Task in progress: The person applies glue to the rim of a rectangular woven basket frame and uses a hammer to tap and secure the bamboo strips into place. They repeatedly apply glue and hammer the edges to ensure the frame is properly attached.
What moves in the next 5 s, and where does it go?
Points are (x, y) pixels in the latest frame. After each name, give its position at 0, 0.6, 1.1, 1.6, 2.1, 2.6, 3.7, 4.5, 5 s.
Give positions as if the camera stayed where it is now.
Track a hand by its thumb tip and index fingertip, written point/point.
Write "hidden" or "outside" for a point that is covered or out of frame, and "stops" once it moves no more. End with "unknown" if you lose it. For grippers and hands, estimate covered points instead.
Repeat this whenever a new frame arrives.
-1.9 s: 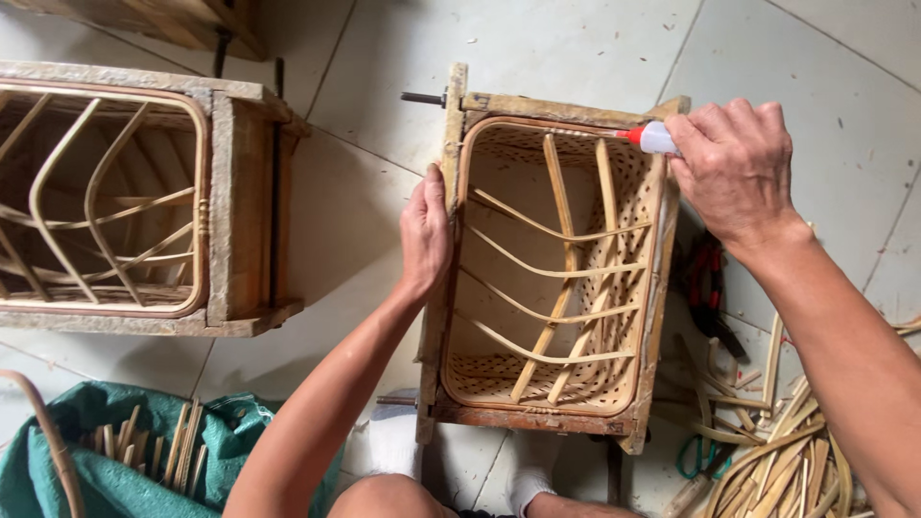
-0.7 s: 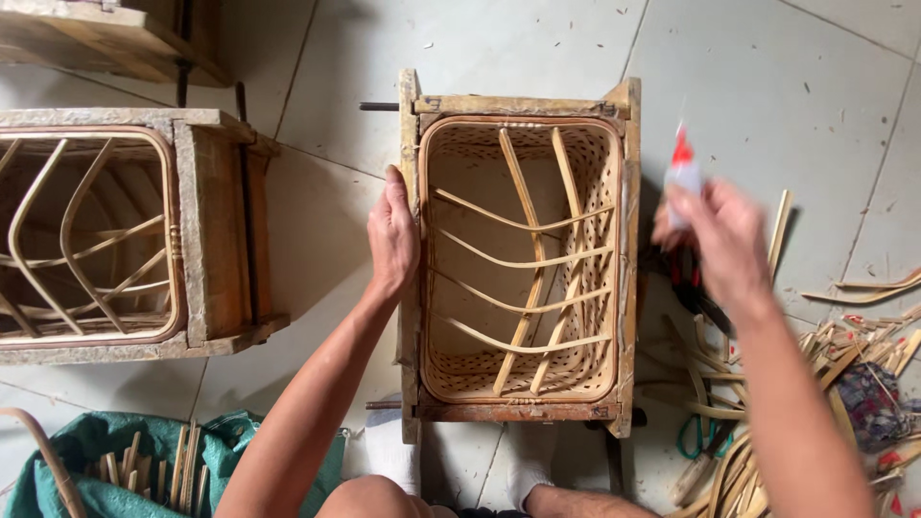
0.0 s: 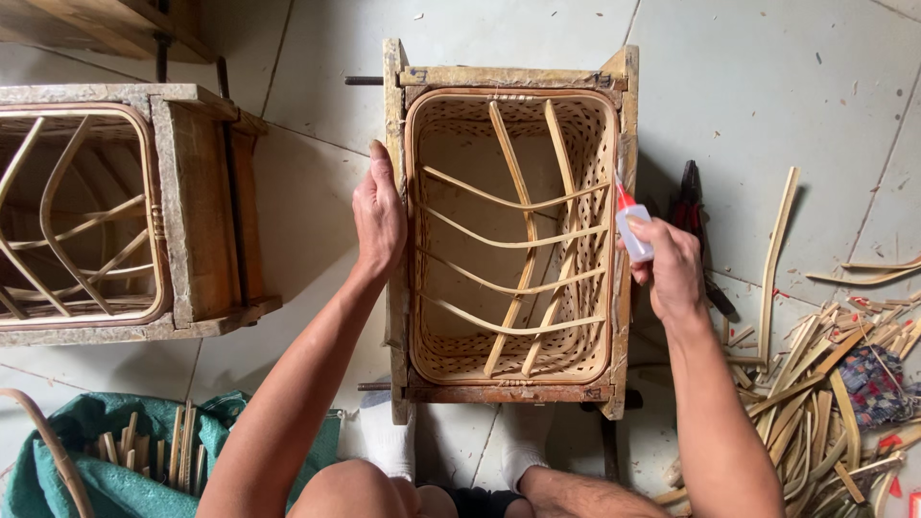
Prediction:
small glue bottle with red nozzle: (633, 230) (630, 311) (635, 407) (638, 411) (651, 417) (632, 416) (563, 413) (650, 184) (606, 82)
woven basket in wooden mold frame: (511, 237) (512, 239) (517, 243) (523, 244) (525, 242) (531, 247) (535, 238) (529, 226) (532, 228)
left hand: (373, 149)/(385, 195) (374, 160)/(394, 189) (374, 169)/(388, 157) (370, 166)/(404, 147) (428, 391)/(400, 322) (445, 406)/(408, 336) (445, 411)/(402, 339) (444, 400)/(403, 334) (445, 402)/(406, 337)
right hand: (640, 227)/(624, 235) (636, 307)/(618, 314) (645, 401)/(622, 388) (643, 410)/(625, 406) (653, 434)/(660, 393) (650, 432)/(643, 395) (588, 436)/(572, 391) (654, 206)/(660, 177) (630, 90)/(625, 76)

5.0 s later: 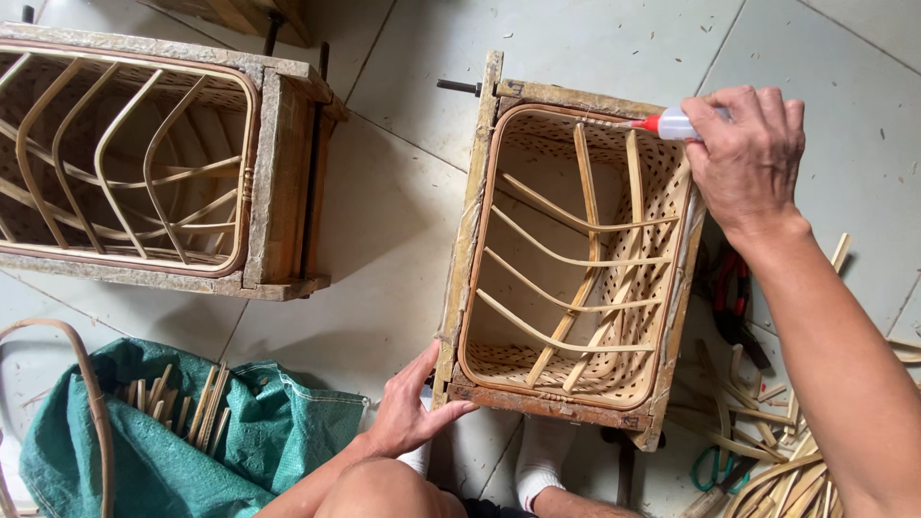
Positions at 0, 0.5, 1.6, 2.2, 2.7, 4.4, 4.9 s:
small glue bottle with red nozzle: (676, 125) (645, 120) (518, 251) (840, 262) (798, 267) stops
woven basket in wooden mold frame: (576, 252) (572, 259) (590, 246) (592, 270) (572, 276) (549, 234) (533, 230)
left hand: (470, 407)/(439, 337) (470, 407)/(439, 339) (458, 410)/(433, 345) (453, 144)/(459, 162) (475, 85)/(494, 114) (402, 417)/(437, 417) (540, 398)/(558, 341)
right hand: (696, 136)/(695, 122) (669, 127)/(670, 114) (538, 231)/(521, 215) (810, 250)/(831, 246) (718, 226)/(708, 218) (605, 450)/(619, 430) (626, 473)/(635, 460)

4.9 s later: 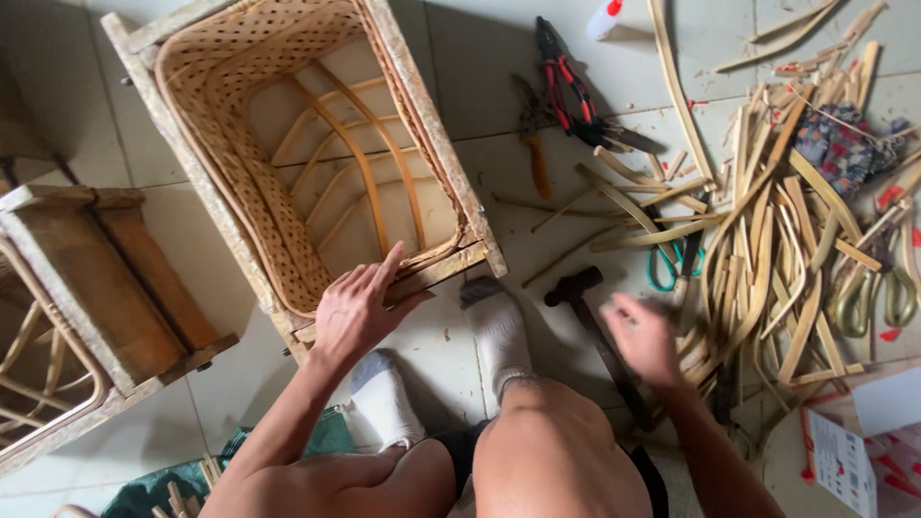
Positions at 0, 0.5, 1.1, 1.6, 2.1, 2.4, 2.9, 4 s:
woven basket in wooden mold frame: (309, 158) (338, 154) (344, 147) (348, 144) (342, 142) (316, 145) (330, 144) (284, 153)
dark-bladed knife with wooden handle: (724, 403) (733, 317) (518, 278) (496, 264) (516, 251) (449, 291) (292, 361) (46, 269)
left hand: (423, 299)/(399, 240) (434, 290)/(404, 232) (444, 265)/(431, 232) (447, 258)/(444, 221) (456, 257)/(451, 218) (296, 272)/(251, 245) (318, 289)/(296, 258) (307, 293)/(252, 273)
right hand: (609, 315)/(616, 298) (721, 311)/(719, 318) (566, 279)/(521, 243) (543, 263)/(509, 227) (585, 260)/(556, 214) (526, 263)/(486, 211) (358, 344)/(350, 305) (246, 220)/(228, 214)

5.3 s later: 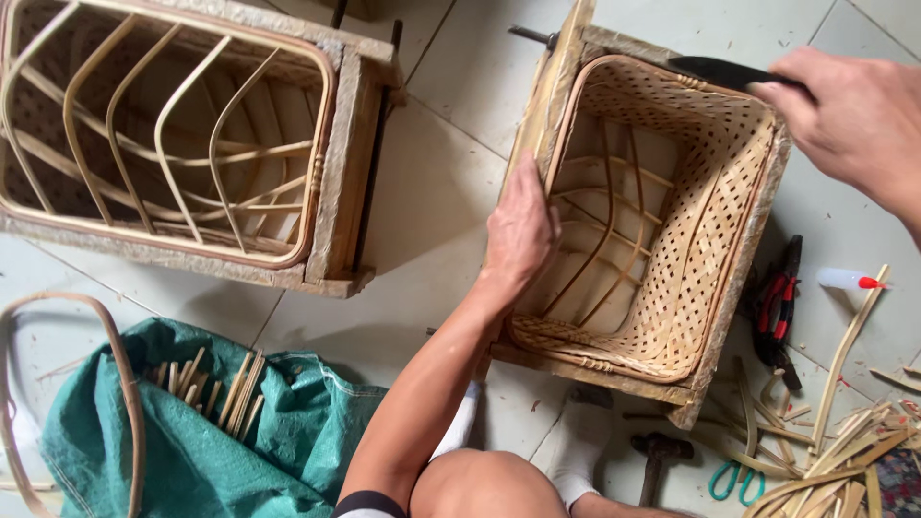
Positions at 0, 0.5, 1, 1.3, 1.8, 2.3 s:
woven basket in wooden mold frame: (640, 219) (653, 226) (664, 223) (652, 220) (593, 245) (594, 245)
dark-bladed knife with wooden handle: (792, 86) (752, 31) (685, 22) (744, 9) (860, 143) (775, 119)
left hand: (550, 208)/(520, 148) (578, 180)/(535, 110) (559, 178)/(534, 114) (558, 178)/(530, 113) (694, 141)/(667, 81) (688, 131)/(658, 86)
right hand: (762, 89)/(776, 82) (707, 49)/(701, 40) (678, 23)/(694, 18) (775, 40)/(782, 41) (818, 140)/(831, 146) (782, 127)/(798, 129)

